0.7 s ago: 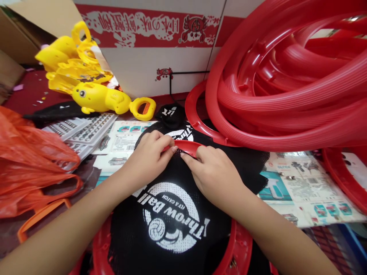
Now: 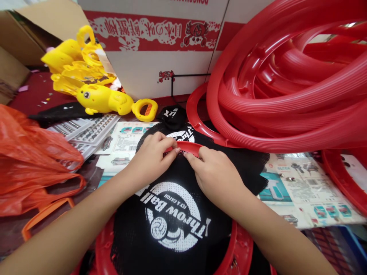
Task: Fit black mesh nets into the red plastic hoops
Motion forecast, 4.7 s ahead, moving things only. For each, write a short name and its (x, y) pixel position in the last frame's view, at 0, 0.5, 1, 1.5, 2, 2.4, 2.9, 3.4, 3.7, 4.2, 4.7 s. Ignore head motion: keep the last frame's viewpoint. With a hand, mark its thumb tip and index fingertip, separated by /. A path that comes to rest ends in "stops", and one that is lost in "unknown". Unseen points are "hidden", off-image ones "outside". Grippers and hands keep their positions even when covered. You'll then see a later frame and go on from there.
left hand: (177, 148)/(176, 150) (179, 156)/(188, 150) (176, 158)/(191, 152) (175, 159)/(189, 152) (158, 157)/(161, 134) (176, 157)/(180, 153) (176, 156)/(175, 158) (174, 150)/(172, 154) (174, 149)/(172, 153) (173, 152)/(172, 157) (174, 153)/(179, 155)
right hand: (194, 162)/(186, 154) (205, 156)/(196, 153) (203, 155)/(197, 157) (203, 161)/(197, 161) (195, 179)/(207, 179) (193, 176)/(199, 183) (204, 168)/(199, 166) (196, 164)/(185, 159) (194, 164)/(183, 159) (192, 168)/(185, 164) (191, 169)/(184, 165)

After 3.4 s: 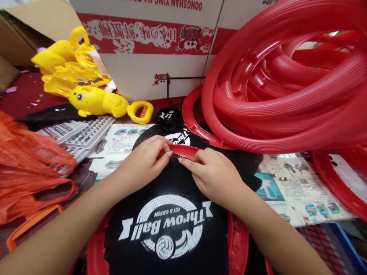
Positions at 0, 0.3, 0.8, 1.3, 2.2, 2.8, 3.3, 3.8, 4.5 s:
left hand: (170, 152)/(167, 156) (169, 151)/(168, 155) (168, 154)/(168, 159) (169, 154)/(174, 157) (168, 158)/(174, 157) (168, 160)/(185, 156) stops
right hand: (191, 165)/(180, 161) (189, 165)/(179, 160) (187, 169)/(180, 165) (187, 170)/(179, 166) (194, 165)/(184, 162) (196, 157)/(191, 160) (198, 159)/(192, 160) stops

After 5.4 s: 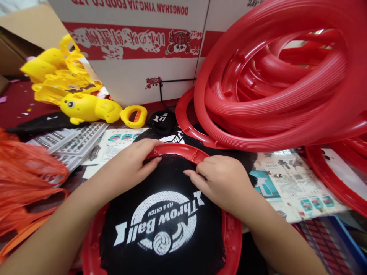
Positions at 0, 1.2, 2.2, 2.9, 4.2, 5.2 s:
red plastic hoop with black mesh net: (163, 218) (164, 227) stops
left hand: (161, 158)/(165, 144) (168, 159)/(167, 162) (166, 156)/(166, 160) (169, 159)/(177, 152) (148, 164)/(156, 147) (165, 153)/(163, 159)
right hand: (189, 170)/(200, 177) (185, 171)/(176, 170) (183, 170)/(175, 164) (190, 159)/(185, 152) (185, 177)/(194, 177) (183, 166)/(175, 163)

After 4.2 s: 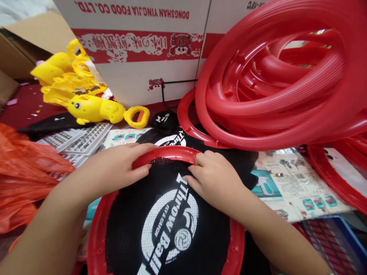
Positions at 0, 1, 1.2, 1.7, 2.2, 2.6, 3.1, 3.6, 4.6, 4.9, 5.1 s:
left hand: (151, 163)/(158, 146) (167, 152)/(165, 158) (167, 152)/(165, 158) (174, 164)/(179, 153) (171, 166)/(184, 158) (171, 165)/(185, 158) (155, 163)/(159, 146) (169, 163)/(176, 160) (167, 154)/(166, 159) stops
right hand: (186, 175)/(195, 176) (184, 165)/(177, 162) (185, 165)/(177, 161) (192, 159)/(183, 149) (192, 155)/(184, 148) (190, 156)/(182, 151) (189, 167)/(194, 168) (185, 173)/(190, 172) (186, 159)/(189, 164) stops

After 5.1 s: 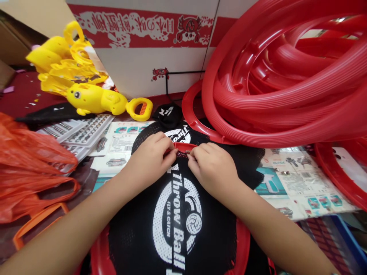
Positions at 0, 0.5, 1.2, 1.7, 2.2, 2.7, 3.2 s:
left hand: (173, 149)/(171, 154) (174, 150)/(177, 152) (175, 150)/(173, 154) (174, 149)/(174, 148) (175, 155)/(182, 151) (176, 165)/(182, 151) (173, 158)/(174, 146)
right hand: (191, 154)/(192, 159) (190, 155)/(192, 159) (190, 150)/(191, 156) (190, 152)/(190, 157) (191, 151)/(192, 148) (197, 145)/(197, 147) (197, 166)/(198, 169)

